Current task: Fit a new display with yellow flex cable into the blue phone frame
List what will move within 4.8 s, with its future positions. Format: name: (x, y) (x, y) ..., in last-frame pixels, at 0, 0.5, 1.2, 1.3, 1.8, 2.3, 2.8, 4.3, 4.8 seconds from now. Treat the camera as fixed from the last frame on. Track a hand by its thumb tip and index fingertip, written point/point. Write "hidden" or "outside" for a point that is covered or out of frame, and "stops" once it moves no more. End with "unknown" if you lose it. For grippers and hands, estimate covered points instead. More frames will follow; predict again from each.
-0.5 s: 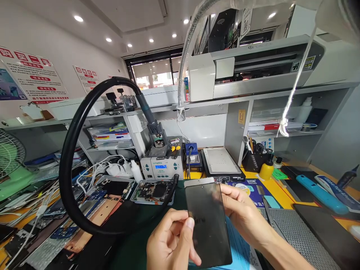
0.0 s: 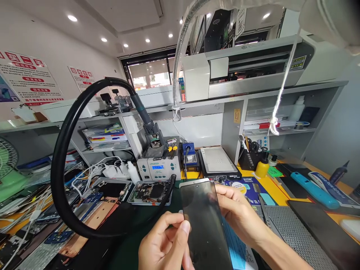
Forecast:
copper-backed display with yellow flex cable: (205, 227) (203, 227) (197, 215) (197, 213) (201, 199) (200, 198) (166, 212) (167, 231) (179, 222)
dark glossy phone screen panel: hidden hidden hidden hidden (178, 207) (163, 208) hidden hidden hidden
right hand: (207, 193)/(206, 206) (210, 194)/(215, 212) (203, 196)/(199, 203) (202, 196)/(198, 201) (205, 202)/(198, 191) (200, 217)/(197, 188) (189, 247)/(184, 220) (195, 226)/(194, 206) (203, 217)/(197, 200)

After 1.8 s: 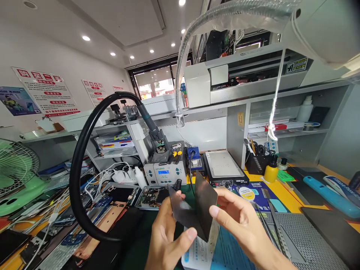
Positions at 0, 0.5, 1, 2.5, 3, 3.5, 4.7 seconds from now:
copper-backed display with yellow flex cable: (205, 204) (204, 203) (171, 216) (173, 236) (184, 227) (179, 221) (180, 194)
dark glossy phone screen panel: (183, 212) (169, 212) hidden hidden hidden hidden hidden
left hand: (191, 225)/(182, 194) (166, 227)/(168, 193) (163, 231)/(168, 193) (153, 227)/(185, 223) unknown
right hand: (209, 207)/(202, 196) (205, 222)/(202, 193) (195, 252)/(189, 225) (200, 232)/(198, 211) (208, 223)/(201, 205) (205, 221)/(202, 197) (196, 212)/(200, 226)

